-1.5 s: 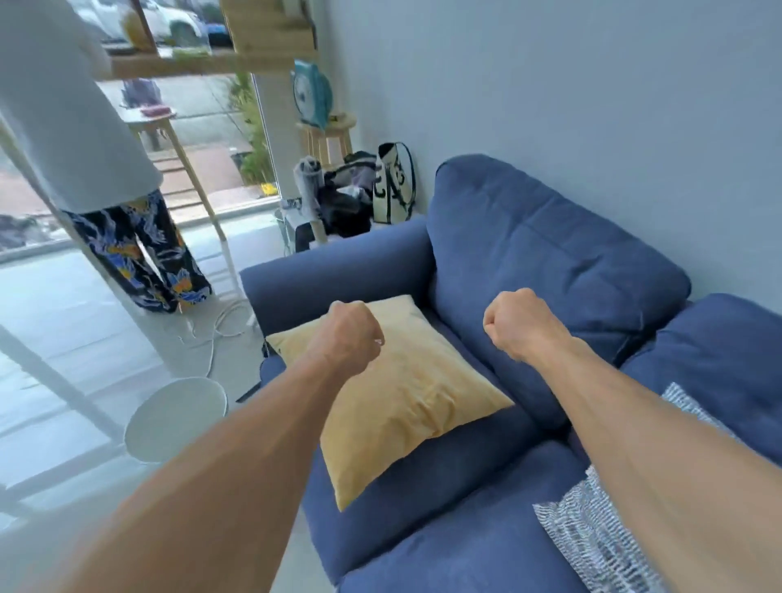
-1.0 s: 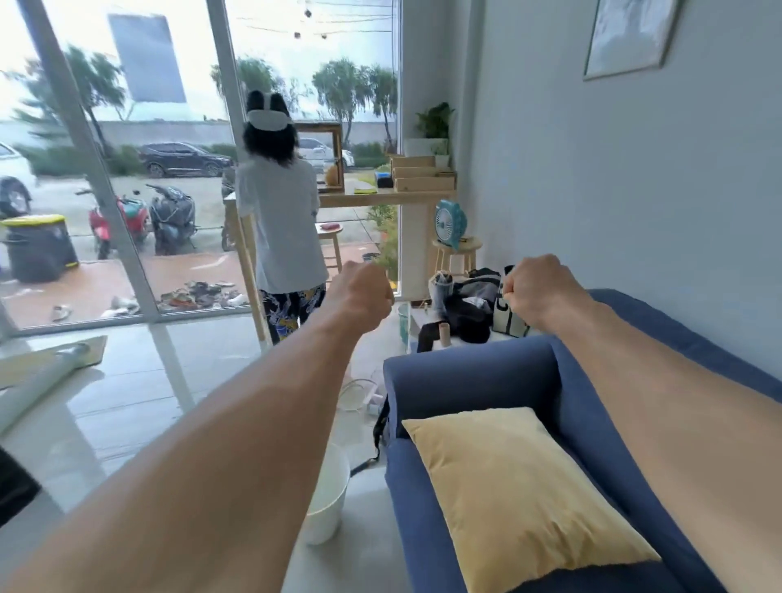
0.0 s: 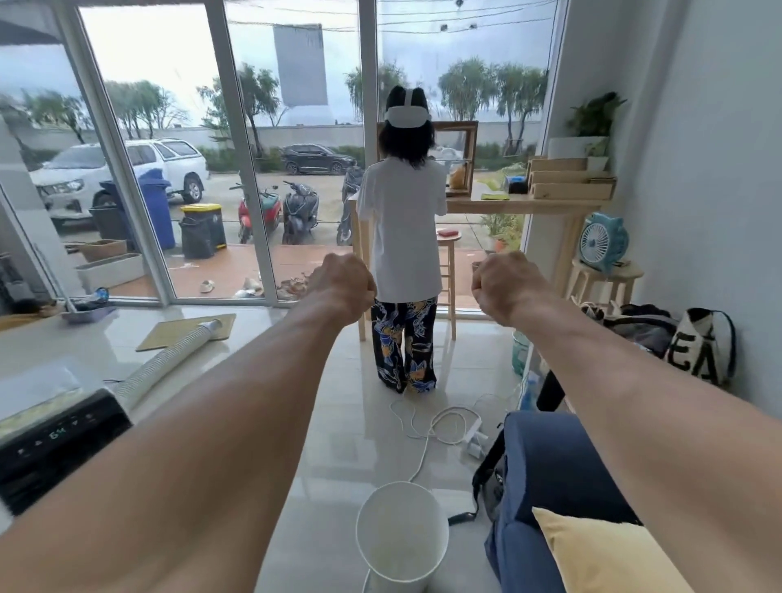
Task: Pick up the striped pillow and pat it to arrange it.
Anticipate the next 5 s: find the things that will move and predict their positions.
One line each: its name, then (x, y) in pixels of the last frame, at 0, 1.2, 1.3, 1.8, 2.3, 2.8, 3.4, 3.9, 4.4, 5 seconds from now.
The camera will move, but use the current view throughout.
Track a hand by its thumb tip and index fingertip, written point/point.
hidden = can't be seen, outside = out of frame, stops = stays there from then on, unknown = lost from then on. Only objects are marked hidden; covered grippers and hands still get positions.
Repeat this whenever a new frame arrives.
left hand: (367, 289)/(373, 288) (390, 493)/(394, 492) (383, 505)/(389, 504) (364, 537)/(371, 534) (391, 527)/(397, 526) (399, 524)/(402, 520) (407, 550)/(399, 540) (402, 473)/(394, 463) (440, 338)/(426, 340) (670, 344)/(650, 339)
right hand: (489, 285)/(482, 293) (446, 479)/(447, 478) (436, 493)/(435, 496) (392, 537)/(396, 524) (427, 523)/(435, 504) (431, 539)/(440, 516) (432, 537)/(441, 516) (434, 468)/(442, 449) (484, 331)/(493, 314) outside

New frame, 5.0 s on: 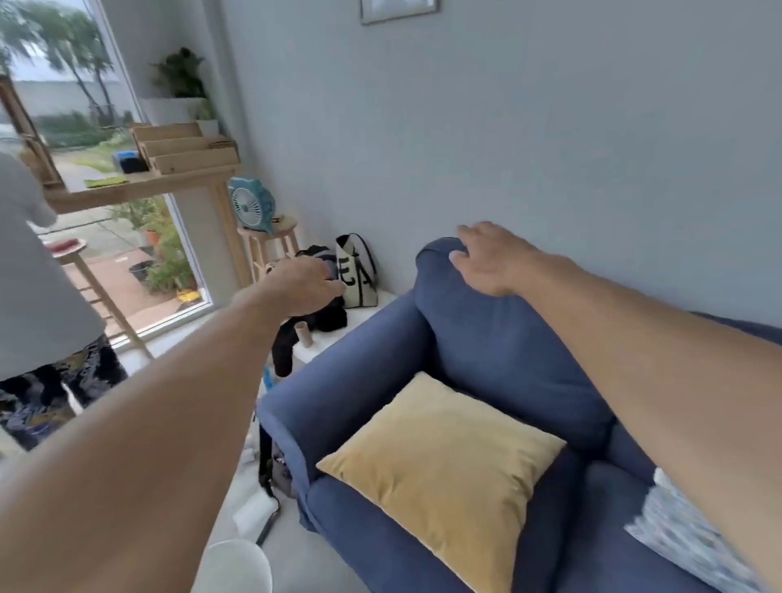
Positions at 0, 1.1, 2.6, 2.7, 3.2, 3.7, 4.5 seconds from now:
striped pillow: (690, 538) (690, 538) outside outside outside outside outside
left hand: (342, 281)/(328, 282) outside (775, 549)/(706, 516) (768, 578)/(689, 538) outside/(665, 557) (751, 558)/(714, 508) (735, 553)/(701, 514)
right hand: (456, 248)/(461, 240) outside outside outside outside outside (758, 579)/(764, 551)

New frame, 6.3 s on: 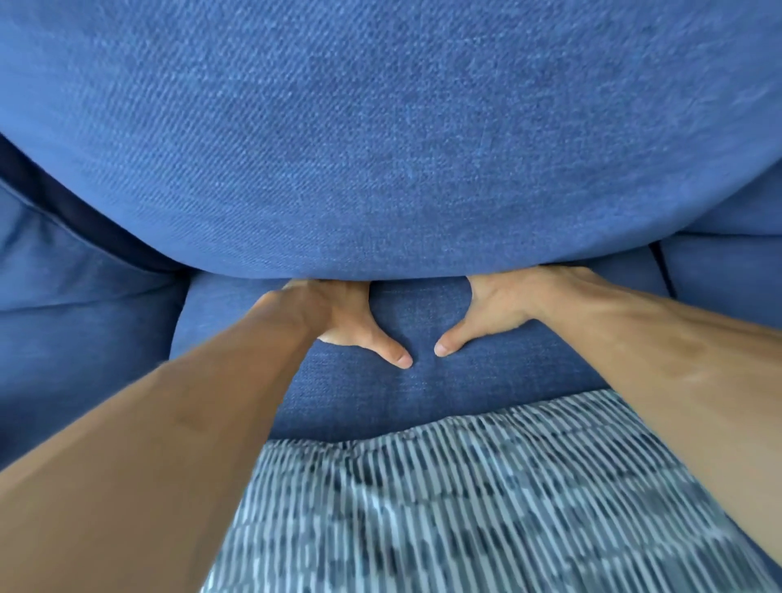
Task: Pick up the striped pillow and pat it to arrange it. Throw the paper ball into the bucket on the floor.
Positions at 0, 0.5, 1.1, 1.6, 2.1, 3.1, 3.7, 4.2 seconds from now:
left hand: (418, 370)/(390, 272) (357, 321)/(363, 308) (180, 272)/(241, 274) unknown
right hand: (427, 364)/(450, 289) (478, 322)/(463, 311) outside/(686, 241) unknown

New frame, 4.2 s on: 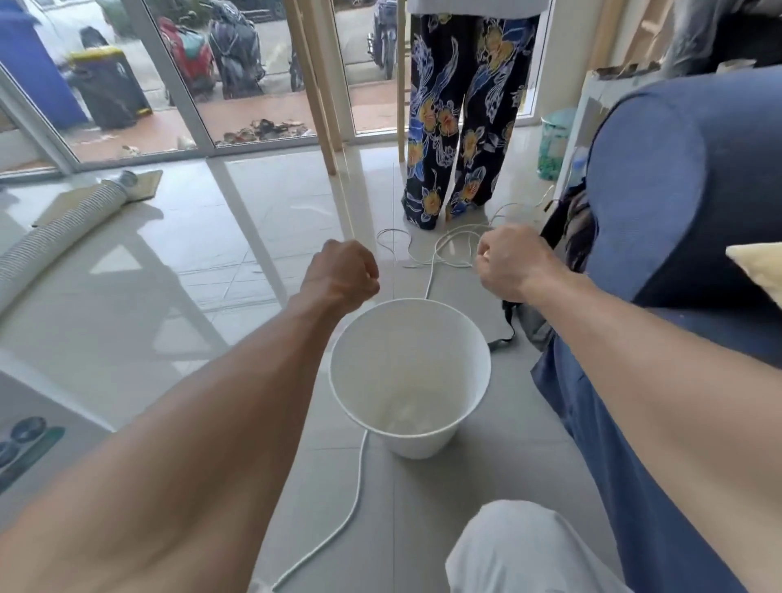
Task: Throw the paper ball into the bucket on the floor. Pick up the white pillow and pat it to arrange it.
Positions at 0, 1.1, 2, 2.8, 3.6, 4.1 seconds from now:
left hand: (366, 280)/(379, 278) (366, 355)/(373, 344) (407, 391)/(396, 364) outside unknown
right hand: (481, 250)/(483, 261) (440, 359)/(449, 323) (450, 371)/(462, 336) outside unknown

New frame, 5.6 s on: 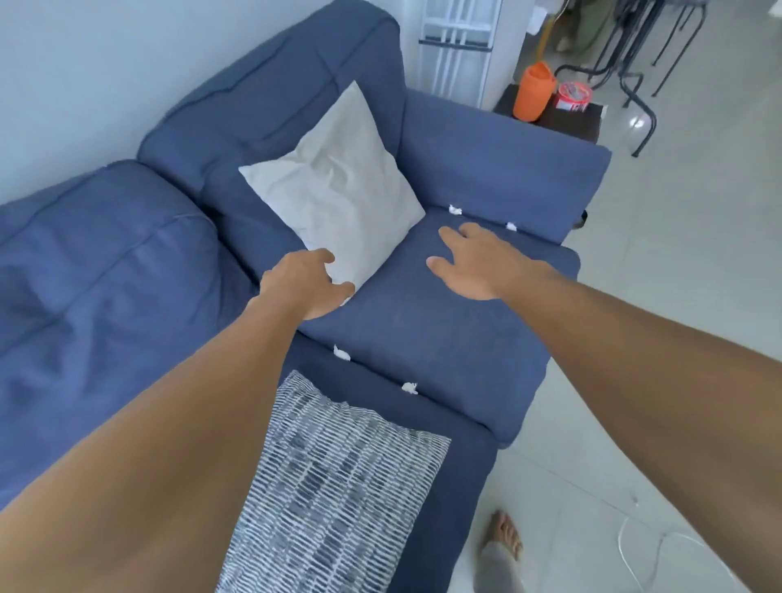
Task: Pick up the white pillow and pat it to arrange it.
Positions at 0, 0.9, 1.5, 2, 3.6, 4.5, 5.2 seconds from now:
white paper ball: (342, 353) (342, 353) (342, 353) (349, 364) hidden (347, 369) (327, 275)
left hand: (349, 281)/(330, 251) (367, 374)/(357, 353) (360, 373)/(351, 349) (369, 377)/(348, 367) (369, 397)/(363, 370) (341, 367)/(351, 372) (323, 273)/(342, 274)
right hand: (430, 255)/(443, 228) (390, 394)/(395, 370) (389, 417)/(405, 382) (386, 420)/(403, 393) (383, 419)/(379, 388) (417, 395)/(407, 393) (448, 257)/(444, 262)

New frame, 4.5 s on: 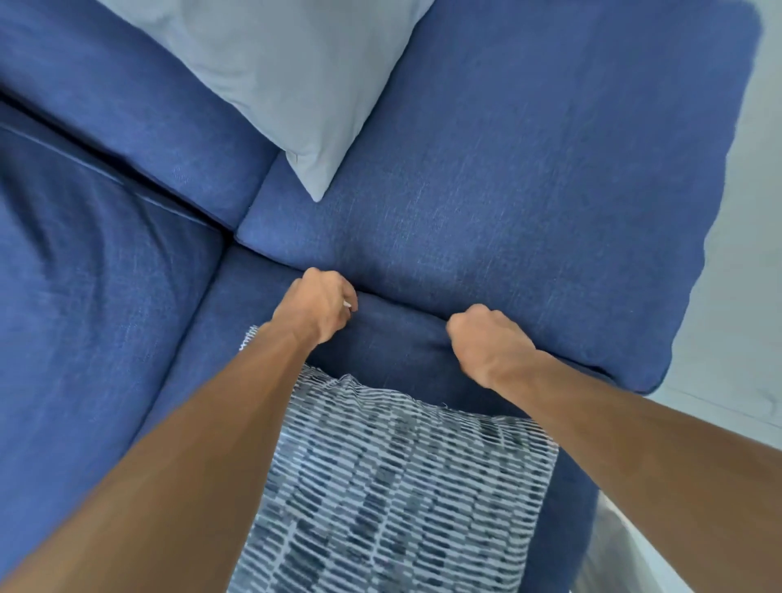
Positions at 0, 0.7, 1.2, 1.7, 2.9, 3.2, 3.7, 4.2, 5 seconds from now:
left hand: (336, 305)/(355, 309) outside unknown

